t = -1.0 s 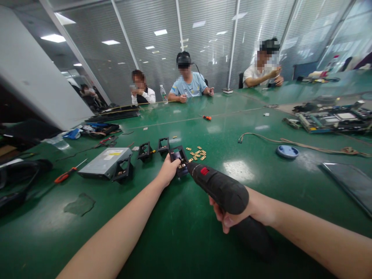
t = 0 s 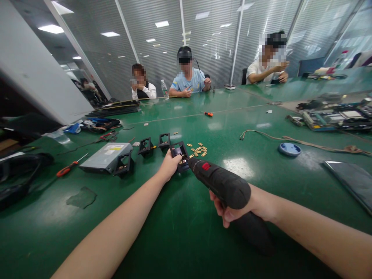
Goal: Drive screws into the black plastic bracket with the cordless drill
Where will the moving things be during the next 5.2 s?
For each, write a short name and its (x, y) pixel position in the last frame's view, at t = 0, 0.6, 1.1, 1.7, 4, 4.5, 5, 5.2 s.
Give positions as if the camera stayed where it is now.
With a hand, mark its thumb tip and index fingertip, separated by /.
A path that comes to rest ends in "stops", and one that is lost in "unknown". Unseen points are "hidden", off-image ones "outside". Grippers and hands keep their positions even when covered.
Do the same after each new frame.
black cordless drill: (223, 184) (224, 184) (224, 185) (225, 184) (230, 199) (229, 195) (223, 189) (222, 186)
right hand: (226, 228)/(218, 210) (226, 228)/(219, 210) (227, 227)/(219, 210) (229, 228)/(219, 212) (211, 205)/(216, 218) (227, 244)/(215, 219) (226, 236)/(213, 210) (226, 231)/(213, 208)

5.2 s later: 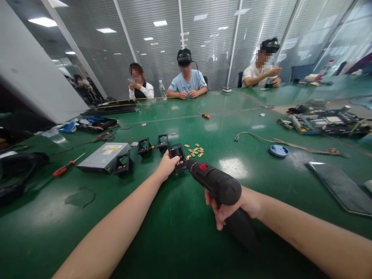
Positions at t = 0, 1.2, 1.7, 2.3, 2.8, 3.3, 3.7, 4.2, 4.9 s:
right hand: (219, 224)/(208, 204) (215, 223)/(211, 207) (216, 222)/(199, 198) (216, 225)/(202, 203) (216, 224)/(203, 202) (216, 224)/(206, 206) (214, 224)/(205, 206) (219, 222)/(199, 201) (220, 222)/(201, 203)

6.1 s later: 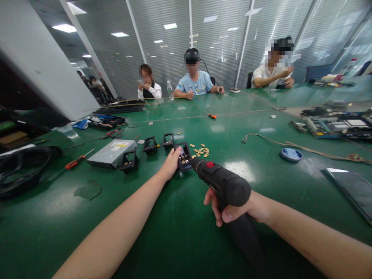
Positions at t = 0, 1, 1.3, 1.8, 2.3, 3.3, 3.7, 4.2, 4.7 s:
black cordless drill: (225, 182) (224, 182) (224, 182) (225, 182) (224, 181) (224, 182) (223, 183) (217, 193) (218, 192)
right hand: (223, 226)/(205, 205) (222, 226)/(206, 204) (223, 227)/(206, 205) (223, 227)/(206, 205) (222, 225)/(206, 205) (222, 226)/(206, 205) (221, 229)/(207, 206) (222, 241)/(211, 216) (222, 241)/(213, 218)

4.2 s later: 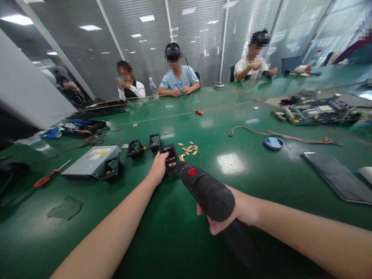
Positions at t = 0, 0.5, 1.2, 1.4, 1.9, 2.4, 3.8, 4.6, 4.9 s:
black cordless drill: (207, 193) (208, 192) (214, 188) (215, 183) (217, 179) (216, 180) stops
right hand: (214, 245)/(202, 219) (215, 245)/(205, 220) (215, 238)/(203, 214) (216, 232)/(202, 210) (217, 227)/(201, 208) (216, 228)/(200, 208) stops

